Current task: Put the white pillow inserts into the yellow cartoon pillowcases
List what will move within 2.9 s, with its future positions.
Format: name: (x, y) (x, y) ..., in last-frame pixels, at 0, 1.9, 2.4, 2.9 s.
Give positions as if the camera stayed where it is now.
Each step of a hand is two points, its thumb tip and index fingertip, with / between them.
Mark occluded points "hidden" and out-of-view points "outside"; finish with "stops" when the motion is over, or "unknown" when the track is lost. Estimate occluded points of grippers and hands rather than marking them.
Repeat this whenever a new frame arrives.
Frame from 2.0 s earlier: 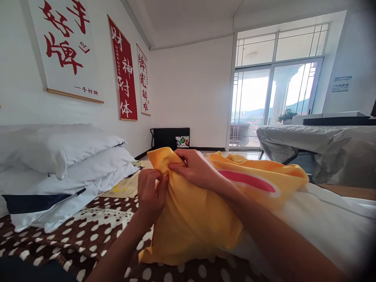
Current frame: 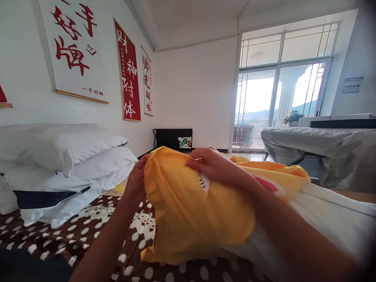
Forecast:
yellow rabbit pillowcase: (200, 205) (206, 213) (206, 210) (195, 178)
white pillow insert: (320, 223) (320, 230) (320, 230) (275, 230)

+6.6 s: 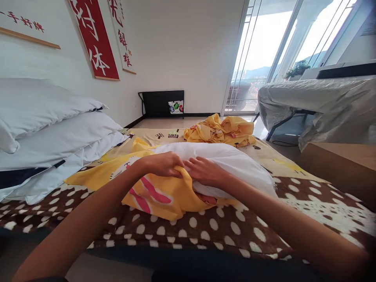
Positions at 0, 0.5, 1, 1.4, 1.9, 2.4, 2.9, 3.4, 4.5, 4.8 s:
yellow rabbit pillowcase: (147, 186) (141, 182) (136, 182) (136, 188) (124, 163) (114, 151) (114, 157) (118, 155) (136, 162) (137, 162)
white pillow insert: (220, 164) (222, 173) (215, 183) (234, 164) (234, 174) (255, 178) (268, 181) (280, 196) (327, 210) (358, 220)
left hand: (183, 176)/(180, 180) (188, 174)/(177, 171) (201, 195)/(189, 194) (226, 194)/(219, 191) (218, 231)/(220, 229) (164, 134)/(167, 132) (166, 130)/(166, 126) (199, 127)/(197, 130) (220, 163)/(218, 162) (220, 164)/(210, 170)
right hand: (190, 173)/(185, 174) (192, 199)/(190, 202) (213, 154)/(220, 153) (223, 120)/(222, 121) (287, 198)/(274, 186) unknown

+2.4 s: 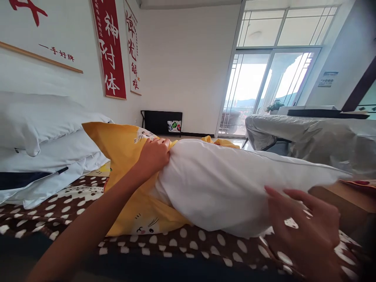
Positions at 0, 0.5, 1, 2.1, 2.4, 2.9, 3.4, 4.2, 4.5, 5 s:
yellow rabbit pillowcase: (126, 161) (126, 165) (129, 163) (144, 169) (145, 170) (146, 173) (151, 177) (152, 171) (174, 150) (159, 164)
white pillow insert: (229, 186) (240, 190) (246, 200) (256, 198) (261, 197) (260, 210) stops
left hand: (166, 150)/(168, 148) (168, 147)/(168, 144) (192, 146)/(190, 149) (205, 174)/(204, 173) (205, 174)/(198, 179) (215, 197)/(202, 195) (138, 146)/(129, 139) (120, 132)/(97, 132) (130, 122)/(102, 121) (127, 140)/(108, 140)

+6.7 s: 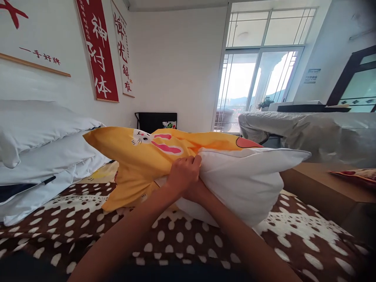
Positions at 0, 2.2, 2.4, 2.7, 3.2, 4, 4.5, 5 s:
yellow rabbit pillowcase: (153, 157) (185, 131) (193, 157) (185, 159) (184, 159) (183, 176) (181, 195) (190, 150)
white pillow insert: (235, 182) (166, 178) (179, 197) (188, 208) (188, 208) (188, 208) (188, 208) (186, 173)
right hand: (177, 182)/(172, 178) (190, 167)/(184, 167) (186, 191)/(176, 180) (181, 207)/(174, 190) (217, 171)/(215, 173) (240, 209)/(234, 214) (231, 235)/(222, 216) (222, 164)/(218, 160)

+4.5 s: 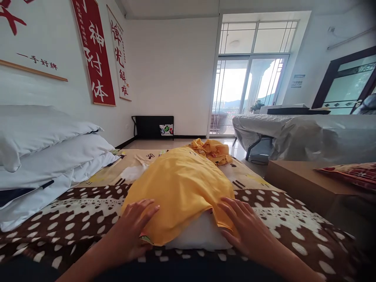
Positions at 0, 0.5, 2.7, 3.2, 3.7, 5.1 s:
yellow rabbit pillowcase: (179, 192) (187, 150) (173, 195) (174, 194) (176, 192) (173, 176)
white pillow insert: (197, 233) (184, 171) (196, 232) (196, 232) (192, 226) hidden
left hand: (144, 237)/(158, 212) (168, 153)/(171, 154) unknown
right hand: (226, 226)/(217, 210) (217, 163)/(213, 159) (242, 225)/(225, 220) (238, 225)/(225, 221) (218, 178)/(216, 186) (207, 166)/(208, 163)

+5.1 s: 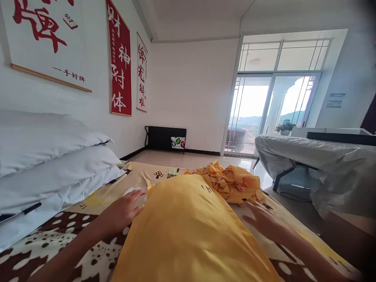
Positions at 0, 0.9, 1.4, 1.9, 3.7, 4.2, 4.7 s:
yellow rabbit pillowcase: (188, 231) (187, 217) (186, 212) (183, 212) hidden (186, 209) (183, 206)
left hand: (146, 207)/(148, 195) (170, 202)/(165, 193) unknown
right hand: (238, 217)/(237, 209) (209, 210)/(211, 203) (214, 207)/(209, 198) (211, 213)/(210, 201) unknown

